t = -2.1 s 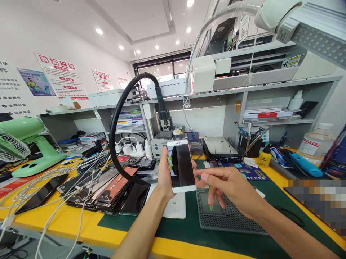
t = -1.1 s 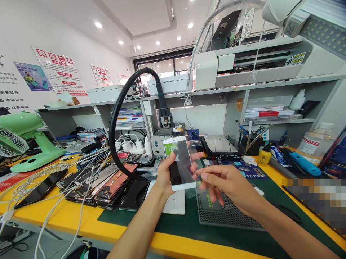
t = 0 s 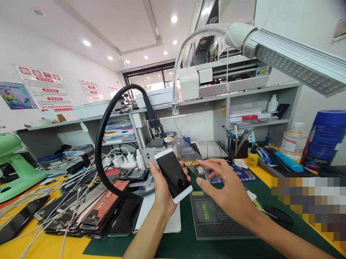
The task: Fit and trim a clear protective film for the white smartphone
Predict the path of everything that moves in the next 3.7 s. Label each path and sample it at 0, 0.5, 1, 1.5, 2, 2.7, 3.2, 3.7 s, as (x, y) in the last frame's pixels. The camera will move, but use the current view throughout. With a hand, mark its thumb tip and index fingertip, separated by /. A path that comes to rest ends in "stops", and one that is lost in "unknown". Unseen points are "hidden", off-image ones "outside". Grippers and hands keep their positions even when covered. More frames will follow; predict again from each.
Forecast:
white smartphone: (173, 175) (169, 176) (169, 177) (173, 179) (206, 192) (211, 206) (214, 209) (218, 210)
clear protective film: (194, 160) (171, 174) (172, 175) (197, 159) (235, 195) (232, 172) (214, 178) (216, 188)
left hand: (154, 161)/(182, 163) (150, 162)/(179, 163) (150, 164)/(179, 163) (158, 162)/(181, 166) (198, 172)/(198, 174) (212, 217)/(194, 187) (206, 226)/(194, 197) (194, 209)/(189, 190)
right hand: (199, 178)/(196, 163) (189, 201)/(187, 184) (187, 204)/(184, 186) (203, 179)/(204, 168) (241, 182)/(236, 181) (249, 186)/(241, 175) (233, 192)/(222, 179) (240, 197)/(228, 183)

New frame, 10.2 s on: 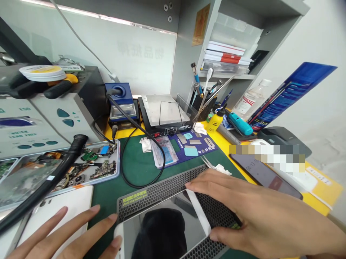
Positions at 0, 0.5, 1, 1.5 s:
clear protective film: (164, 227) (163, 235) stops
right hand: (217, 234)/(186, 191) (214, 206)/(191, 182) (211, 195)/(194, 182) (206, 235)/(187, 181)

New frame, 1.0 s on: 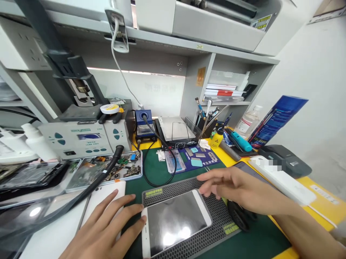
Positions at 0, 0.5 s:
right hand: (209, 188)/(197, 182) (202, 203)/(191, 176)

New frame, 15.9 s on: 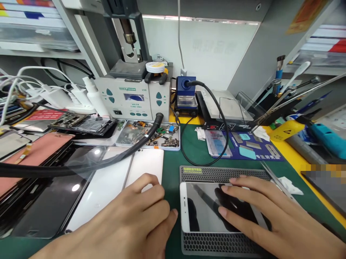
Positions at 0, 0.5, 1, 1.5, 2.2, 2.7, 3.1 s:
white smartphone: (224, 207) (224, 207) (223, 210) (222, 213) (254, 240) hidden outside
left hand: (165, 226)/(181, 224) (169, 235)/(181, 227) (175, 256)/(196, 253) (174, 230)/(177, 227) unknown

